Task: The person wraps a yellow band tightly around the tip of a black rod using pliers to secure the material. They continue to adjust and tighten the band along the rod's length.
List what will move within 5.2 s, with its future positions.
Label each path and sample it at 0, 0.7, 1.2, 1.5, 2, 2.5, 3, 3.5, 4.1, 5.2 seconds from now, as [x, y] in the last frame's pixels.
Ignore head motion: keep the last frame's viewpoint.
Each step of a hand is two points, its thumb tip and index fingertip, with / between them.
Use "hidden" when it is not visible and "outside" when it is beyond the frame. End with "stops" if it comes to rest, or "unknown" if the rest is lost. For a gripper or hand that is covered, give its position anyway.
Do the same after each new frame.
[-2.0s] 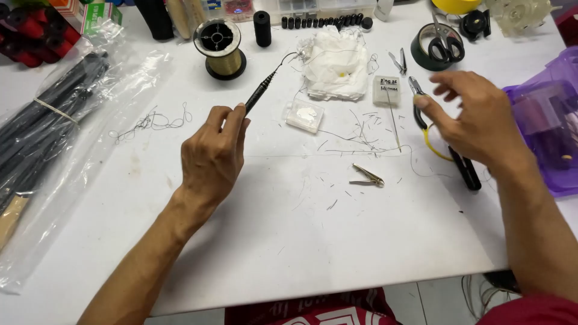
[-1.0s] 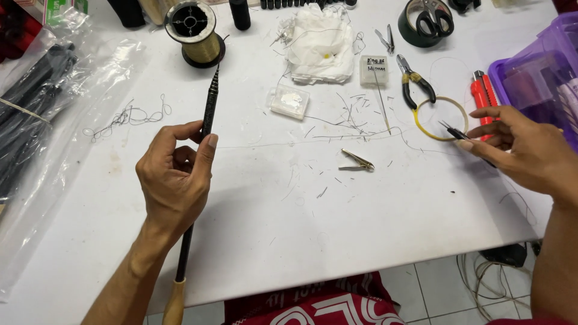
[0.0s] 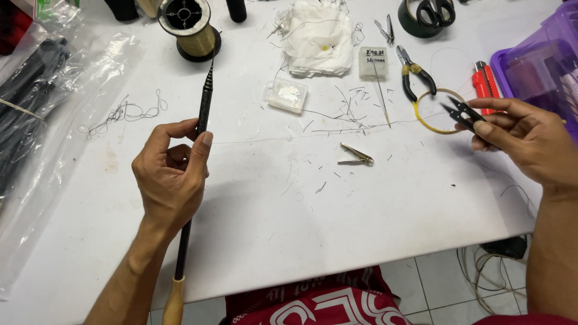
black telescopic rod with wooden handle: [192, 181] [202, 180] [227, 174] [224, 175] [240, 170] [305, 172] [375, 170] [332, 186] [280, 178] [241, 183]
yellow tape ring: [441, 111] [441, 111] [441, 111] [441, 111] [441, 111] [441, 111] [441, 111] [441, 111] [441, 111] [493, 115]
black thread snips: [470, 118] [497, 108] [492, 142] [495, 132] [493, 141] [459, 142] [478, 146] [547, 136] [521, 161] [515, 169]
loose black thread with looped end: [513, 191] [513, 191] [486, 169] [482, 166] [483, 169] [450, 175] [444, 182] [413, 185] [395, 184] [395, 184]
left hand: [207, 134]/[197, 128] [214, 138]/[210, 135] [241, 135]/[236, 131] [238, 136]/[233, 132] [256, 133]/[254, 130] [346, 148]/[349, 144] [410, 181]/[408, 190] [365, 195]/[360, 204] [323, 173]/[324, 165] [277, 162]/[288, 171]
right hand: [479, 129]/[473, 103] [508, 95]/[510, 95] [512, 104]/[499, 91] [522, 100]/[505, 86] [508, 110]/[499, 96] [488, 108]/[488, 95] [514, 120]/[507, 102] [570, 143]/[567, 143] [511, 157]/[519, 161] [500, 87]/[496, 96]

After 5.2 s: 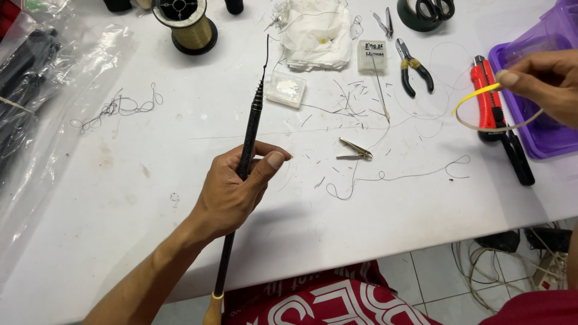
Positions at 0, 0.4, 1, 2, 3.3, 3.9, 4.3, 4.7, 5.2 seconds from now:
black telescopic rod with wooden handle: [242, 176] [243, 178] [275, 174] [245, 162] [286, 223] [290, 229] [291, 228] stops
yellow tape ring: [497, 107] [504, 70] [402, 111] [394, 76] [352, 186] stops
left hand: [279, 154]/[289, 164] [244, 146]/[281, 162] [315, 155]/[312, 149] [240, 113]/[271, 104] [307, 202]/[294, 173] [310, 205]/[304, 182] [310, 203]/[307, 182] [310, 203]/[306, 180] [320, 205]/[308, 181]
right hand: [501, 79]/[497, 89] [551, 48]/[545, 66] [450, 99]/[440, 111] [426, 74]/[422, 78] [350, 188]/[342, 182] [343, 190]/[334, 182] [342, 188]/[333, 180] stops

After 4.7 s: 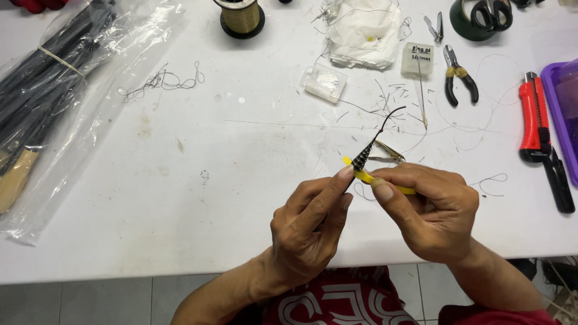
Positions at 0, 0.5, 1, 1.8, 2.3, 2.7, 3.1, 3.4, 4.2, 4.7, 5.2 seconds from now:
black telescopic rod with wooden handle: [323, 218] [326, 217] [306, 203] [317, 192] [314, 192] [313, 199] [322, 202] [324, 203] [328, 207] [321, 214] [321, 205]
yellow tape ring: [387, 185] [386, 184] [406, 187] [415, 167] [417, 183] [415, 169] [413, 170] [412, 170] [405, 174] [394, 176] [388, 176]
left hand: [344, 197]/[345, 172] [352, 200]/[347, 174] [331, 176]/[326, 148] [339, 186]/[335, 153] [337, 181]/[332, 152] [334, 190]/[334, 157] [339, 191]/[339, 162] [341, 188]/[346, 179] [349, 194]/[359, 190] [346, 190]/[347, 206] [354, 185]/[351, 179]
right hand: [378, 185]/[370, 179] [377, 182]/[369, 178] [445, 229]/[410, 221] [422, 169]/[419, 174] [428, 201]/[423, 209] [421, 173]/[419, 182] [415, 172]/[412, 180] [413, 171]/[410, 179] [401, 176]/[395, 179] [388, 180]/[381, 182] [410, 163]/[376, 179]

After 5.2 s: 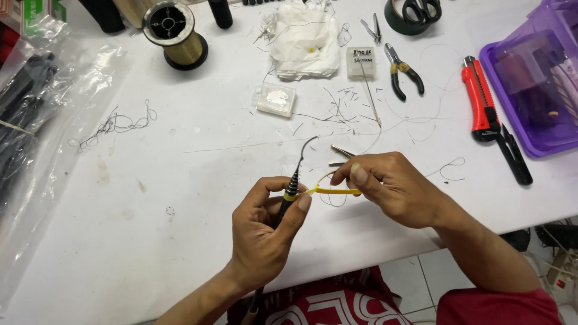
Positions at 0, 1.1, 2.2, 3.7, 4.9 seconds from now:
black telescopic rod with wooden handle: [275, 226] [280, 214] [264, 214] [263, 216] [278, 225]
yellow tape ring: [340, 184] [328, 191] [303, 184] [304, 177] [300, 156]
black thread snips: [515, 157] [512, 145] [395, 149] [329, 177] [334, 167]
left hand: [305, 200]/[302, 194] [306, 196]/[307, 196] [296, 196]/[295, 191] [295, 193]/[292, 173] [303, 199]/[308, 192]
right hand: [354, 169]/[333, 187] [504, 155]/[523, 146] [399, 171]/[393, 140] [314, 191]/[324, 207] [311, 169]/[318, 182]

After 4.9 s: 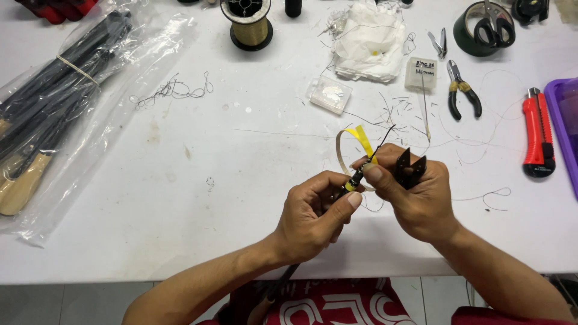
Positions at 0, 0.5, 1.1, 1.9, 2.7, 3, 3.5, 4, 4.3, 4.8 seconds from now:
black telescopic rod with wooden handle: [323, 218] [348, 204] [319, 208] [327, 216] stops
yellow tape ring: [358, 155] [385, 132] [391, 160] [385, 198] stops
black thread snips: [409, 172] [446, 152] [443, 184] [435, 197] stops
left hand: [355, 198]/[358, 192] [386, 171]/[384, 169] [349, 178]/[349, 169] [353, 191]/[349, 166] [353, 193]/[352, 170] stops
right hand: [369, 171]/[370, 185] [404, 144]/[400, 152] [407, 170]/[397, 163] [393, 191]/[386, 202] stops

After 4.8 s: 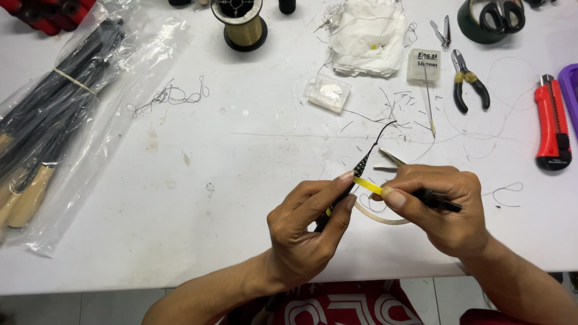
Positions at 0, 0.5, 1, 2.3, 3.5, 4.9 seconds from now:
black telescopic rod with wooden handle: [321, 225] [320, 226] [316, 222] [304, 218] [297, 222] [316, 232]
yellow tape ring: [383, 201] [382, 201] [385, 184] [391, 175] [396, 179] [388, 180]
black thread snips: [436, 200] [434, 199] [448, 204] [455, 198] [467, 207] [439, 196]
left hand: [349, 198]/[345, 176] [346, 199]/[346, 175] [341, 197]/[338, 170] [335, 200]/[326, 187] [322, 189]/[320, 180] [342, 205]/[360, 216]
right hand: [389, 193]/[381, 203] [389, 192]/[383, 201] [403, 198]/[405, 208] [408, 179]/[414, 190] [406, 186]/[424, 202] [395, 181]/[397, 188]

